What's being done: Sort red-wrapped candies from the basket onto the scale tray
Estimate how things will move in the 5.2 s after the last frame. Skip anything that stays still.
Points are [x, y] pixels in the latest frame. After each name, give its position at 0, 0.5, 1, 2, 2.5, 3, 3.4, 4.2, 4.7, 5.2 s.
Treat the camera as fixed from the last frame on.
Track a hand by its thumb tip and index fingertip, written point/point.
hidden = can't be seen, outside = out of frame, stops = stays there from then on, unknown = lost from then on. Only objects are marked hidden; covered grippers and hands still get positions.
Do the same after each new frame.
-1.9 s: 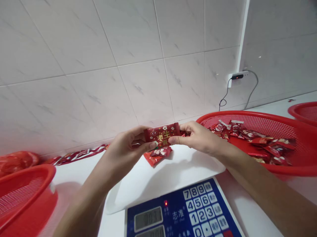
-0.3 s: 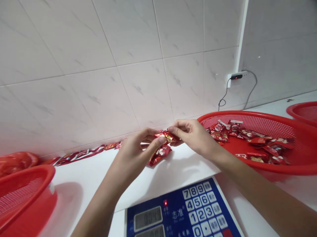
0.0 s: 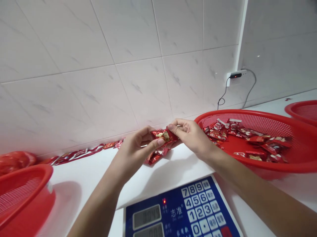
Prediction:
small red candy with gold lettering: [163, 136] [158, 135] [160, 141] [156, 173] stops
small dark red patterned candy: hidden hidden hidden hidden hidden hidden [161, 126] [170, 123] [163, 135] [156, 152]
red candy with large black character: hidden hidden hidden hidden hidden hidden [176, 124] [181, 120] [174, 132] [172, 143]
large red candy with floral pattern: hidden hidden hidden hidden hidden hidden [181, 150] [185, 144] [174, 152] [173, 162]
left hand: [167, 139]/[163, 141] [155, 138]/[157, 138] [164, 143]/[161, 145] [150, 132]/[148, 134] [153, 135]/[150, 139] [146, 133]/[146, 135] [154, 127]/[155, 126] [133, 179]/[132, 176] [150, 136]/[144, 136] [158, 147]/[156, 151]
right hand: [164, 125]/[169, 133] [160, 126]/[161, 138] [160, 146]/[165, 134] [217, 151]/[204, 137] [231, 140]/[222, 134] [219, 112]/[223, 113] [156, 135]/[162, 134] [161, 130]/[176, 128] [154, 142]/[162, 144] [154, 158]/[158, 155]

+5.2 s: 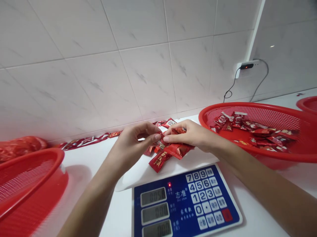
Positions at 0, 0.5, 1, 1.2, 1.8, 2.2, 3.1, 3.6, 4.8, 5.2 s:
small dark red patterned candy: [161, 140] [164, 129] [167, 136] [167, 137] [165, 134] [161, 146] [161, 146] [161, 146] hidden hidden
red candy with white label: [170, 124] [171, 121] [175, 119] [175, 120] [176, 121] [169, 132] [168, 133] [169, 133] [168, 135] [168, 136]
red candy with large black character: [178, 132] [183, 120] [185, 125] [185, 126] [185, 125] [183, 128] [187, 123] [187, 123] [182, 127] [183, 128]
large red candy with floral pattern: [178, 149] [186, 138] [187, 143] [188, 143] [187, 141] [192, 148] [191, 142] [190, 141] [189, 144] [188, 145]
left hand: [164, 134]/[161, 139] [166, 134]/[165, 126] [165, 134]/[155, 149] [167, 135]/[158, 151] [164, 134]/[158, 142] [167, 133]/[170, 128] [167, 128]/[159, 145] [166, 131]/[158, 146] [167, 134]/[162, 133] [166, 136]/[162, 136]
right hand: [161, 144]/[164, 143] [164, 131]/[175, 133] [167, 140]/[172, 137] [170, 140]/[173, 138] [169, 138]/[175, 133] [169, 146]/[174, 133] [173, 141]/[175, 134] [173, 141]/[174, 133] [173, 142]/[178, 137] [170, 141]/[177, 139]

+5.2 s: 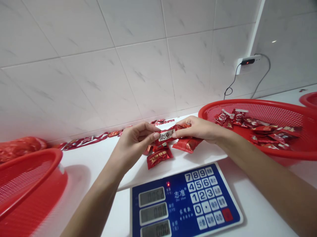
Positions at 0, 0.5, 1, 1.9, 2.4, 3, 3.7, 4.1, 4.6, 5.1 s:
small red candy with gold lettering: [159, 157] [159, 157] [159, 157] [159, 157] [159, 157] [159, 157] [159, 157] [159, 157] [161, 159] [144, 147]
red candy with white label: [166, 135] hidden hidden hidden hidden hidden [171, 147] stops
red candy with large black character: [181, 126] [177, 126] [169, 136] [165, 131] [165, 130] [163, 131] [163, 131] [164, 131] [172, 107] [174, 129]
large red candy with floral pattern: [187, 144] [179, 150] [175, 164] [188, 151] [188, 150] [186, 146] [187, 149] [188, 149] [196, 123] [195, 143]
left hand: [164, 134]/[160, 135] [171, 130]/[168, 136] [176, 134]/[169, 139] [168, 133]/[158, 140] [166, 133]/[159, 138] [157, 125]/[155, 130] [165, 133]/[160, 135] [166, 134]/[161, 135] [162, 160]/[157, 161] [149, 133]/[142, 132]
right hand: [168, 140]/[176, 138] [161, 144]/[169, 127] [161, 154]/[164, 134] [163, 146]/[155, 135] [163, 143]/[155, 133] [166, 136]/[164, 124] [166, 135]/[166, 125] [166, 135]/[165, 126] [175, 111]/[174, 108] [165, 114]/[163, 114]

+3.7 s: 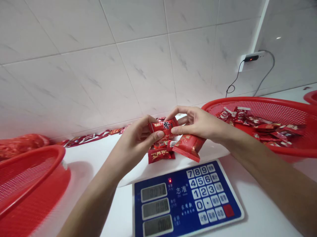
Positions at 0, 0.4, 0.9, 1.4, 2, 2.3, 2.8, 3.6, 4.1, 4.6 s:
small red candy with gold lettering: [161, 155] [161, 155] [163, 156] [146, 144] hidden hidden hidden hidden hidden hidden
red candy with white label: [173, 144] [173, 144] [173, 144] [173, 144] [173, 144] [173, 144] [173, 144] [167, 134] hidden hidden
red candy with large black character: [165, 128] [166, 128] [174, 104] [176, 125] [172, 127] [172, 126] [172, 124] [194, 88] [179, 106] [176, 121]
large red candy with floral pattern: [189, 146] [190, 146] [198, 120] [197, 140] [195, 141] [196, 140] [196, 139] [211, 107] [198, 123] [191, 134]
dark red and gold candy: hidden hidden hidden hidden hidden hidden hidden [183, 96] [171, 112] hidden
left hand: [167, 130]/[162, 132] [169, 130]/[163, 132] [164, 157]/[159, 158] [151, 129]/[144, 129] [167, 128]/[162, 127] [168, 127]/[162, 126] [167, 126]/[162, 124] [173, 138]/[171, 133] unknown
right hand: [168, 132]/[168, 122] [168, 132]/[167, 123] [177, 108]/[176, 105] [167, 111]/[165, 111] [166, 114]/[169, 117] [168, 113]/[171, 116] [169, 110]/[173, 113] [193, 75]/[195, 90] [178, 95]/[182, 102] [171, 111]/[175, 112]

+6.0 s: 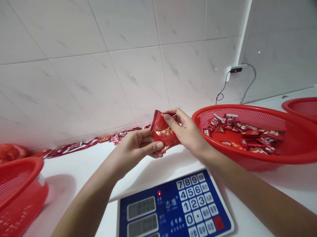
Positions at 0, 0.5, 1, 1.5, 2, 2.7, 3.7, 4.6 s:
red candy with large black character: [161, 121] [161, 122] [172, 112] [162, 124] [183, 130] [181, 136] [178, 138] [173, 145]
large red candy with floral pattern: [167, 137] [167, 136] [158, 147] [161, 150] stops
dark red and gold candy: hidden hidden hidden hidden [153, 132] [157, 132] [160, 131] [154, 134]
left hand: [173, 146]/[169, 139] [172, 143]/[168, 139] [147, 143]/[149, 151] [153, 123]/[155, 124] [158, 133]/[158, 139] [157, 137]/[161, 134] [156, 132]/[155, 135] [155, 134]/[150, 138]
right hand: [162, 113]/[163, 117] [161, 113]/[163, 117] [173, 104]/[174, 109] [159, 113]/[160, 121] [163, 109]/[165, 134] [159, 123]/[168, 135] [159, 123]/[168, 139] [154, 136]/[162, 143]

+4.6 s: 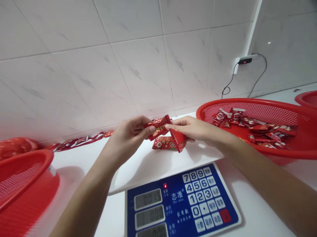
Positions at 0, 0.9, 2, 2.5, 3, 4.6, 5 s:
red candy with large black character: [178, 139] [172, 111] [160, 123] [164, 123] [164, 126] [158, 133] [158, 133]
dark red and gold candy: [159, 127] [145, 141] stops
left hand: [160, 127]/[155, 131] [149, 124]/[148, 129] [150, 122]/[154, 127] [163, 125]/[155, 125] [166, 132]/[165, 135] [147, 125]/[140, 133] [148, 125]/[142, 134]
right hand: [159, 130]/[167, 137] [173, 115]/[173, 113] [163, 116]/[164, 126] [167, 126]/[165, 115] [169, 131]/[165, 119] unknown

